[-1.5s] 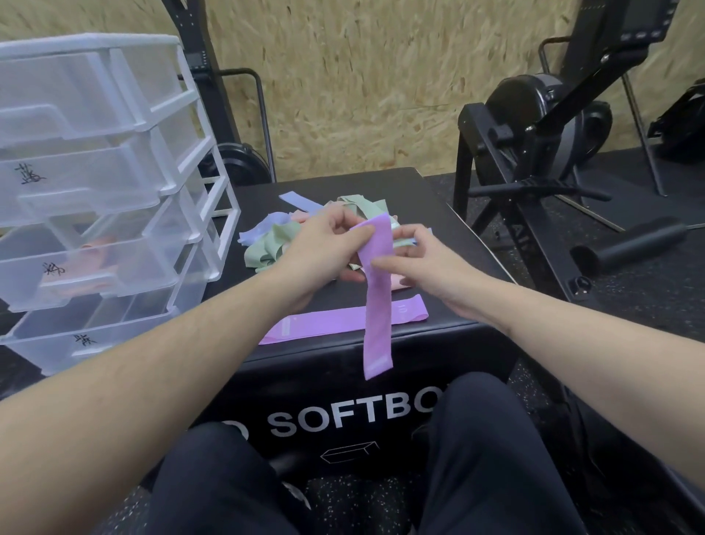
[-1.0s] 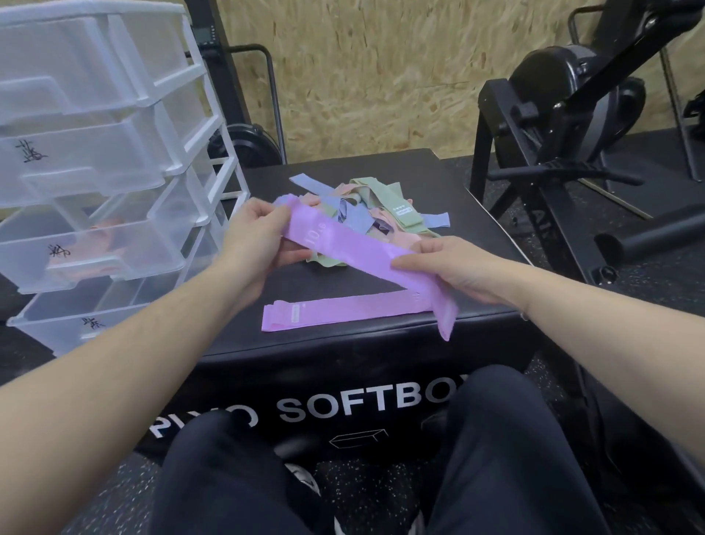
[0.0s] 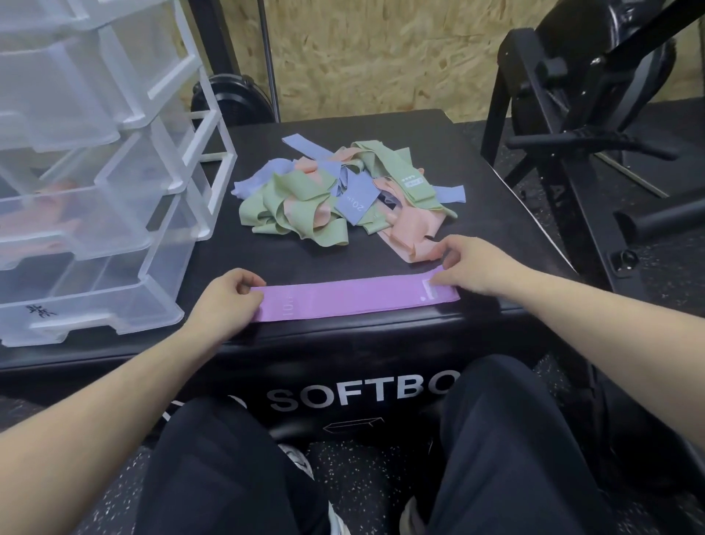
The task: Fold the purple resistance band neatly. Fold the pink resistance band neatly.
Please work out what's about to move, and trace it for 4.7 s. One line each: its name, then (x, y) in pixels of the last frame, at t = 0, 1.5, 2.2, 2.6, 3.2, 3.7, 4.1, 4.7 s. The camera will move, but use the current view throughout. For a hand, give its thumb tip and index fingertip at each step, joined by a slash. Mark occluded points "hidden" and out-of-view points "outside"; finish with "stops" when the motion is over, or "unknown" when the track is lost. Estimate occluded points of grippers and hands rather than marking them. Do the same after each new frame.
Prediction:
purple resistance band: (350, 297) (369, 289) (549, 331) (559, 255) (494, 238) (482, 226) (484, 210) (483, 202)
stack of purple resistance bands: (350, 302) (380, 308) (610, 373) (580, 257) (496, 235) (481, 225) (484, 211) (483, 204)
left hand: (252, 295)/(264, 288) (322, 225)/(347, 213) (528, 151)/(546, 119) (563, 167)/(574, 158) (461, 198)/(463, 172) (444, 197)/(435, 185) (437, 177)/(431, 184) (389, 269)/(378, 246)
right hand: (434, 279)/(433, 261) (409, 251)/(411, 222) (573, 143)/(559, 138) (592, 159)/(579, 157) (487, 166)/(484, 164) (462, 165)/(464, 158) (484, 162)/(476, 157) (418, 230)/(407, 215)

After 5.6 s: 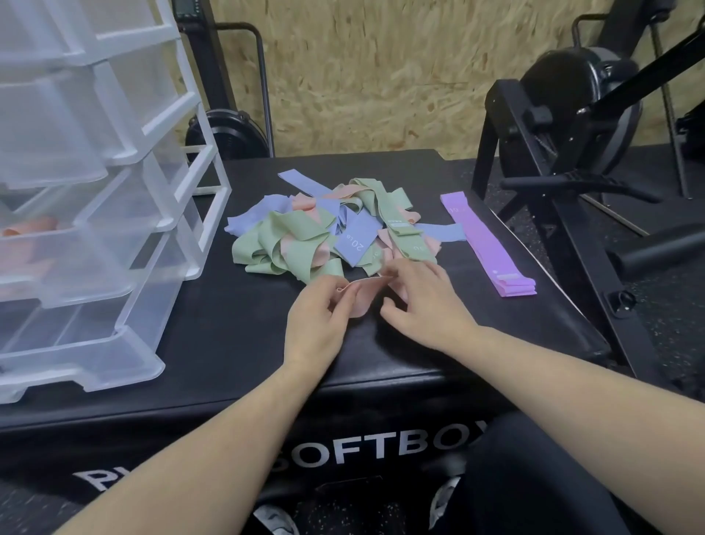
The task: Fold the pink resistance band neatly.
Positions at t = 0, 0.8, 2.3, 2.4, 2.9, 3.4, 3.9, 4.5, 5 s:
pink resistance band: (366, 293) (333, 286) (339, 319) (340, 327) (354, 346) (348, 349) (359, 347) (352, 354) (352, 354)
pink resistance band: hidden (426, 319) (426, 319) (426, 319) (426, 319) (426, 319) (426, 319) (413, 300) (423, 308)
left hand: (354, 287)/(353, 296) (274, 287)/(273, 290) (242, 337)/(256, 313) (247, 341)/(257, 317) (265, 345)/(269, 332) (246, 345)/(268, 336) (300, 346)/(311, 337) (333, 332)/(337, 312) (381, 288)/(382, 266)
right hand: (387, 300)/(383, 276) (384, 259)/(388, 262) (433, 298)/(428, 292) (429, 299)/(433, 292) (448, 316)/(445, 323) (443, 320)/(433, 312) (441, 309)/(446, 296) (416, 272)/(410, 267) (398, 262)/(402, 253)

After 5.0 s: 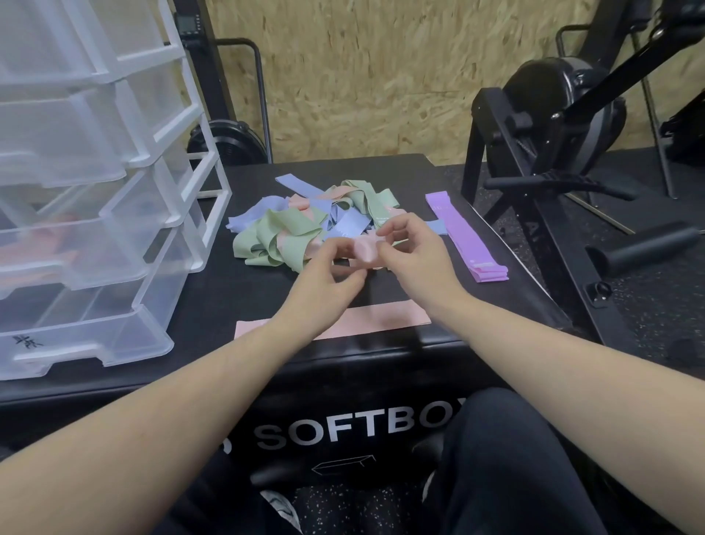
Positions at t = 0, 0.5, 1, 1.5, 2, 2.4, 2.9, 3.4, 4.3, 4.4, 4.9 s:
pink resistance band: (367, 250) (362, 224) (348, 192) (309, 330) (297, 428) (315, 380) (305, 285) (319, 251) (320, 323) (322, 323) (331, 321)
left hand: (362, 269)/(363, 250) (338, 218)/(341, 224) (339, 192)/(313, 185) (320, 177)/(296, 161) (327, 149)/(303, 140) (326, 126)/(311, 142) (265, 40)/(278, 67) (203, 190)/(196, 195) (244, 328)/(266, 329) (265, 340)/(271, 334) (266, 342)/(271, 329)
right hand: (376, 246)/(378, 237) (394, 250)/(393, 229) (350, 229)/(338, 205) (309, 228)/(323, 224) (317, 171)/(314, 171) (299, 144)/(319, 151) (251, 249)/(314, 129) (374, 276)/(368, 233) (378, 334)/(372, 318) (386, 334)/(374, 318) (399, 323)/(389, 310)

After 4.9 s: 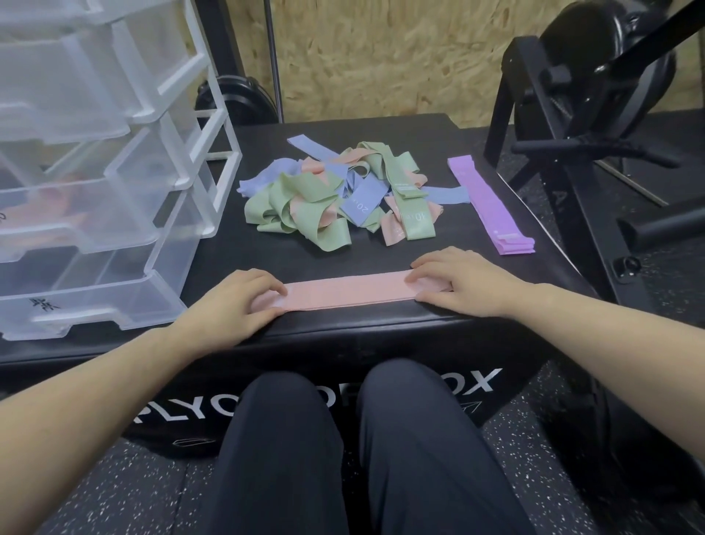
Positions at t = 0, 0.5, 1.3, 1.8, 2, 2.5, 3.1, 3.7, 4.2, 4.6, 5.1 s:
pink resistance band: (393, 225) (393, 225) (393, 225) (396, 230) (402, 225) (410, 222) (373, 192) (363, 224) (330, 225) (327, 240) (345, 251)
left hand: (280, 311)/(285, 297) (290, 305)/(291, 297) (384, 239)/(388, 221) (384, 226)/(386, 230) (393, 215)/(395, 216) (402, 199)/(412, 194) (336, 151)/(364, 142) (289, 134)/(313, 102) (214, 165)/(241, 134) (246, 191)/(278, 188) (313, 255)/(298, 229)
right hand: (417, 296)/(406, 282) (416, 290)/(407, 280) (428, 227)/(428, 213) (424, 233)/(423, 222) (421, 235)/(420, 215) (404, 234)/(407, 215) (407, 222)/(418, 217) (350, 188)/(353, 200) (330, 251)/(335, 199) (351, 283)/(341, 218) (397, 269)/(374, 218)

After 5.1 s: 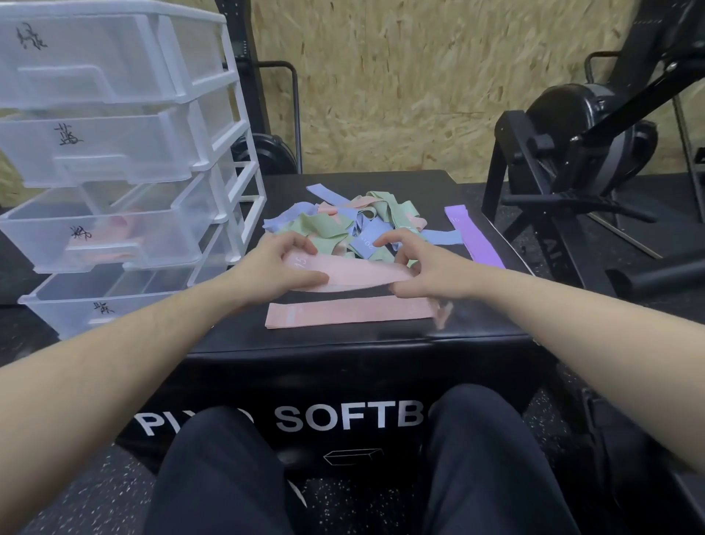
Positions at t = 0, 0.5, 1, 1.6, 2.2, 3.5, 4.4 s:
pink resistance band: (352, 274) (357, 287) (350, 303) stops
pink resistance band: hidden hidden (328, 243) (328, 243) (328, 243) (328, 243) (352, 197)
left hand: (327, 274)/(316, 254) (321, 303)/(322, 275) (310, 316)/(313, 295) (294, 324)/(301, 311) (293, 322)/(299, 316) (307, 288)/(324, 263) (327, 261)/(319, 259)
right hand: (395, 289)/(377, 247) (401, 304)/(388, 279) (395, 320)/(388, 299) (409, 321)/(400, 304) (425, 316)/(413, 302) (335, 255)/(333, 258) (383, 179)/(379, 181)

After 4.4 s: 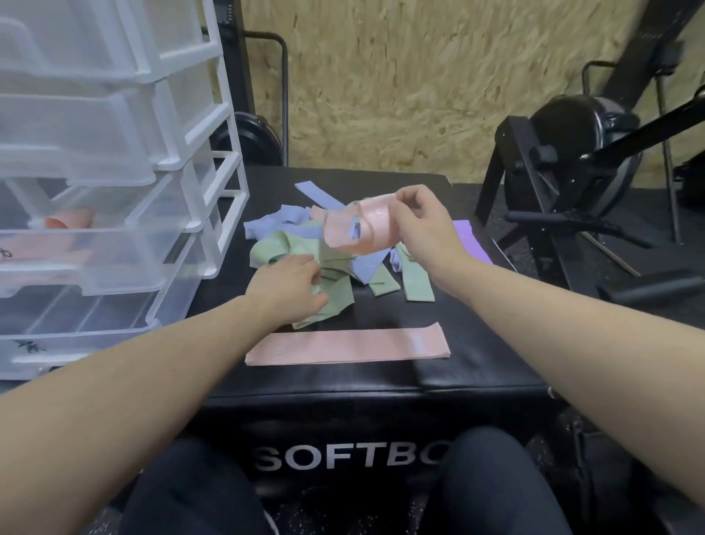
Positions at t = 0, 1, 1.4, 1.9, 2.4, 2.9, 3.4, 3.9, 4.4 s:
pink resistance band: (361, 225) (395, 298) (403, 397) (409, 396) (405, 324) (370, 273) (348, 334) (346, 345) (342, 344)
left hand: (321, 288)/(312, 284) (390, 208)/(403, 211) (407, 303)/(434, 260) (395, 224)/(414, 241) (347, 217)/(362, 209) (282, 244)/(284, 228) (252, 322)/(285, 318) (257, 338)/(283, 341) (274, 360)/(278, 337)
right hand: (396, 202)/(391, 203) (428, 200)/(427, 205) (436, 269)/(447, 275) (428, 266)/(429, 268) (383, 304)/(427, 274) (427, 308)/(432, 272) (421, 341)/(409, 319) (411, 353)/(408, 335) (413, 358)/(400, 339)

